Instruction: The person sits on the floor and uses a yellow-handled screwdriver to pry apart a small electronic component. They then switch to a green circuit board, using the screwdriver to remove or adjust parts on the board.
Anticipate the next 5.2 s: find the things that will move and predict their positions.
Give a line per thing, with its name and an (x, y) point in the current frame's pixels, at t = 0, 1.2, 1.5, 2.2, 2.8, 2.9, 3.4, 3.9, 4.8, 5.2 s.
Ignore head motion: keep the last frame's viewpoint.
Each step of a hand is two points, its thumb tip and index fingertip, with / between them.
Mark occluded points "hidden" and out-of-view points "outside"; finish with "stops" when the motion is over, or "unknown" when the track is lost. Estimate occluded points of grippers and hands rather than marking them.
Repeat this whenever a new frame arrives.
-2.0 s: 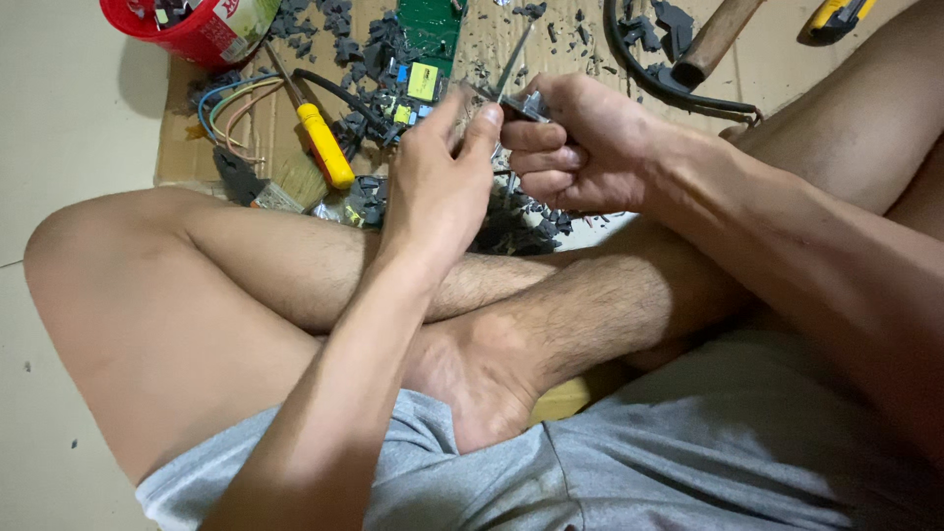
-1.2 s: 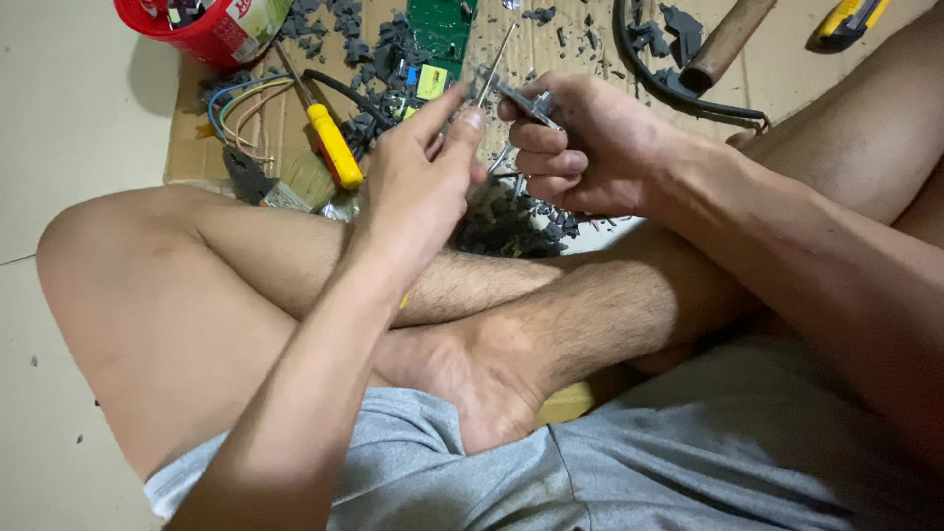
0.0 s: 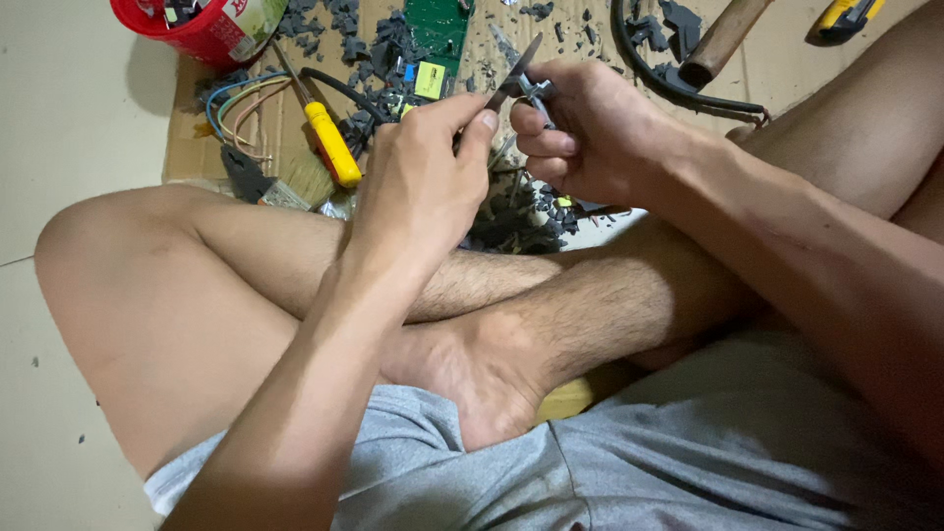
yellow-handled knife: (493, 103) (469, 116) (463, 115) (436, 132) (519, 105) (525, 108) (522, 98) (531, 111) (520, 102) (480, 166)
small metal heat-sink component: (525, 86) (515, 80) (514, 86) (551, 69) (541, 78) (537, 76) (539, 94) (539, 101) (535, 102) (544, 70)
left hand: (488, 116)/(492, 132) (460, 125)/(453, 158) (453, 125)/(447, 163) (441, 142)/(459, 161) (514, 120)/(526, 112) (518, 122)/(517, 107) (517, 128)/(508, 98) (525, 129)/(532, 120) (514, 123)/(515, 110) (484, 120)/(506, 154)
right hand: (525, 70)/(538, 114) (523, 76)/(525, 91) (525, 76)/(527, 98) (544, 46)/(559, 83) (540, 69)/(539, 103) (532, 64)/(531, 89) (538, 86)/(522, 104) (552, 110)/(547, 112) (525, 105)/(526, 118) (547, 69)/(539, 89)

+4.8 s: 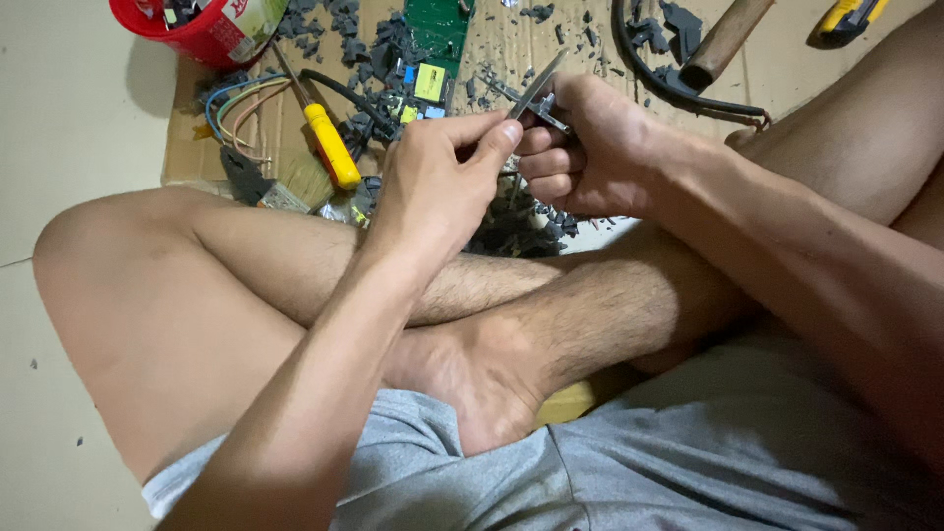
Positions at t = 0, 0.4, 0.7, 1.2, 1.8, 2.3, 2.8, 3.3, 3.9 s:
yellow-handled knife: (519, 108) (478, 172) (428, 223) (476, 104) stops
small screwdriver with amber and black handle: (467, 195) (467, 195) (467, 195) (486, 194) (518, 193) (502, 162) (513, 196) (528, 105) (442, 174)
small metal heat-sink component: (534, 106) (544, 74) (562, 84) (564, 63) (545, 63) (539, 72) (536, 72) (541, 74) (516, 107)
left hand: (513, 128)/(514, 114) (483, 125)/(505, 158) (427, 121)/(409, 57) (483, 180)/(476, 175) (532, 123)/(562, 106) (524, 106)/(551, 122) (523, 113)/(563, 125) (525, 123)/(560, 141) (458, 78)/(468, 102)
right hand: (524, 109)/(525, 122) (546, 73)/(538, 93) (568, 70)/(555, 94) (560, 49)/(563, 81) (554, 50)/(546, 100) (547, 56)/(529, 102) (542, 65)/(542, 102) (550, 64)/(545, 93) (498, 79)/(518, 120)

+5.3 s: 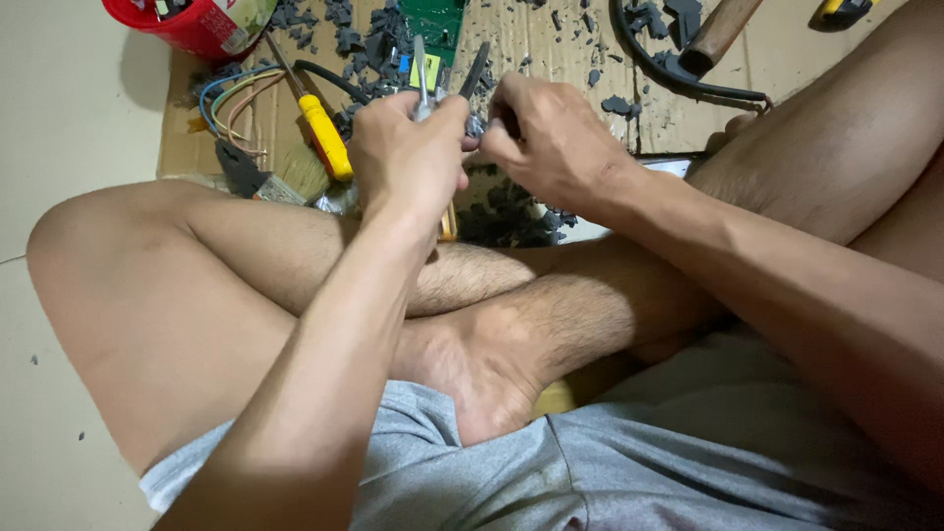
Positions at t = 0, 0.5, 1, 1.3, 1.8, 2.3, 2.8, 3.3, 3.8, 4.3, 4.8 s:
small screwdriver with amber and black handle: (432, 155) (415, 166) (420, 158) (430, 101) (478, 162) (493, 147) (493, 128) (498, 133) (498, 128) (500, 132) (475, 144)
small metal heat-sink component: (472, 127) (461, 124) (473, 105) (502, 80) (499, 119) (501, 118) (506, 119) (506, 120) (505, 115) (490, 103) (492, 99)
small pale blue square pad: hidden (530, 66) (528, 76) (527, 81) (526, 88) (526, 88) (526, 88) (526, 88) hidden hidden hidden
left hand: (455, 115)/(455, 120) (428, 122)/(388, 106) (436, 96)/(440, 118) (423, 119)/(458, 146) (487, 169)/(492, 160) (493, 156)/(498, 174) (477, 153)/(516, 160) (472, 155)/(502, 134) (491, 158)/(510, 170) (490, 157)/(512, 166) (481, 156)/(486, 137)
right hand: (498, 126)/(502, 132) (556, 55)/(536, 74) (509, 77)/(490, 120) (539, 78)/(538, 88) (528, 114)/(524, 114) (525, 110)/(534, 109) (529, 110)/(539, 113) (523, 115)/(539, 134) (524, 105)/(534, 106) (516, 110)/(530, 129) (535, 111)/(548, 97)

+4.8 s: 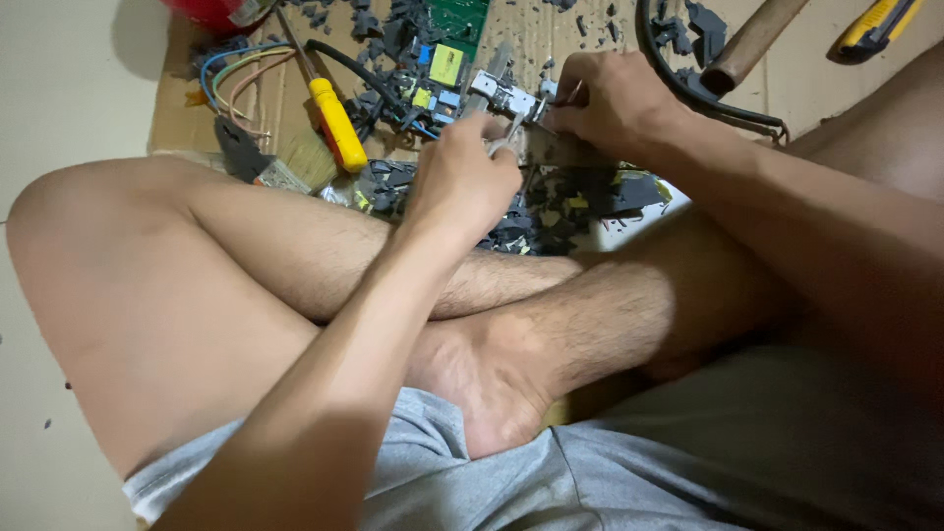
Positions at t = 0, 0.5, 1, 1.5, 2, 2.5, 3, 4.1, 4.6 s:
small screwdriver with amber and black handle: (497, 145) (503, 145) (511, 135) (518, 119) (516, 128) (515, 121) (525, 119) (509, 125) (495, 100)
left hand: (504, 158)/(507, 137) (504, 149)/(507, 129) (507, 145)/(512, 130) (516, 119)/(517, 101) (476, 144)/(492, 162) (482, 144)/(498, 165) (493, 145)/(509, 154) (480, 160)/(501, 107) (473, 153)/(496, 99)

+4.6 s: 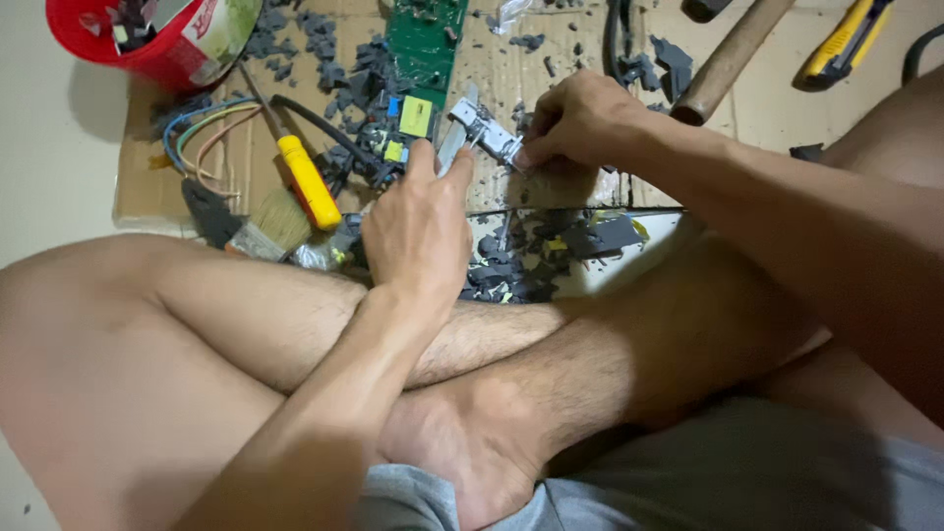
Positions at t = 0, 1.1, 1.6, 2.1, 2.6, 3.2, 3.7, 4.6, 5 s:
yellow-handled knife: (448, 148) (448, 148) (448, 148) (435, 145) (481, 139) (490, 163) (483, 158) (497, 171) (489, 166)
small screwdriver with amber and black handle: (466, 152) (422, 162) (441, 209) (472, 263) stops
small metal heat-sink component: (490, 133) (486, 127) (504, 139) (521, 126) (512, 137) (495, 128) (501, 141) stops
left hand: (448, 205)/(467, 151) (428, 167)/(409, 137) (444, 199)/(440, 199) (449, 219)/(431, 187) (466, 163)/(470, 174) (492, 182)/(502, 156) (481, 179)/(465, 148) (487, 183)/(485, 157) (482, 180)/(463, 151)
right hand: (517, 162)/(533, 149) (502, 175)/(522, 127) (526, 146)/(544, 160) (529, 141)/(541, 162) (533, 155)/(523, 157) (524, 152)/(514, 151) (521, 164)/(531, 159) (522, 162)/(509, 163) (522, 159)/(527, 161)

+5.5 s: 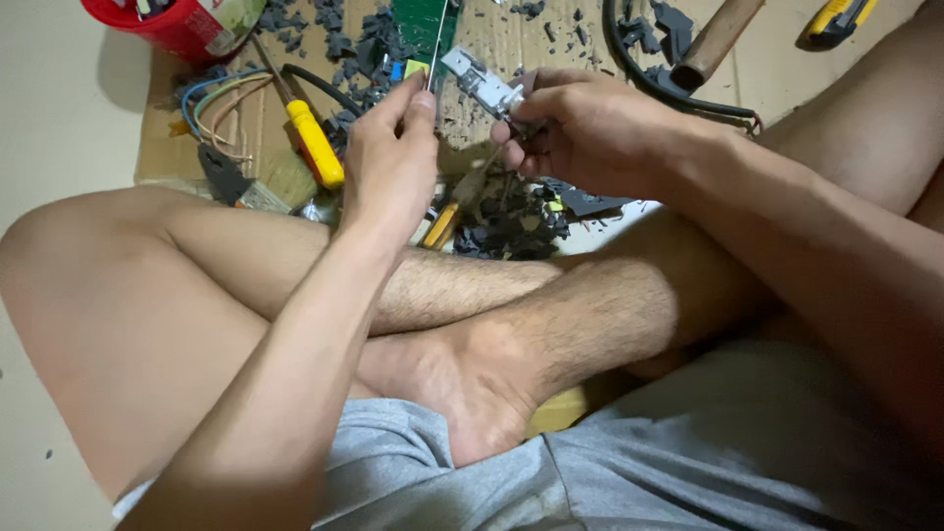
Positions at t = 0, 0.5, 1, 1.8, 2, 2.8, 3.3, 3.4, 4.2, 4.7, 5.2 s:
yellow-handled knife: (429, 83) (432, 92) (445, 116) stops
small screwdriver with amber and black handle: (457, 204) (457, 204) (482, 166) (461, 161) (453, 151) (471, 149) (490, 130) (489, 131) (472, 146) (456, 123) (379, 174)
small metal heat-sink component: (491, 89) (524, 85) (530, 117) (521, 112) (526, 106) (531, 83) (582, 18) (569, 33) hidden hidden hidden
left hand: (425, 99)/(416, 71) (450, 97)/(453, 114) (482, 189)/(470, 181) (473, 156)/(471, 125) (468, 150)/(459, 120) (475, 157)/(478, 130) (498, 135)/(501, 126) (503, 142)/(506, 133) (481, 155)/(479, 148) (463, 145)/(464, 151) (376, 124)/(394, 136)
right hand: (517, 114)/(527, 106) (542, 67)/(540, 85) (545, 105)/(549, 126) (516, 86)/(529, 126) (542, 93)/(543, 133) (552, 107)/(556, 104) (586, 2)/(574, 11) outside/(581, 15) (610, 90)/(590, 84) (571, 87)/(586, 106) (441, 192)/(429, 177)

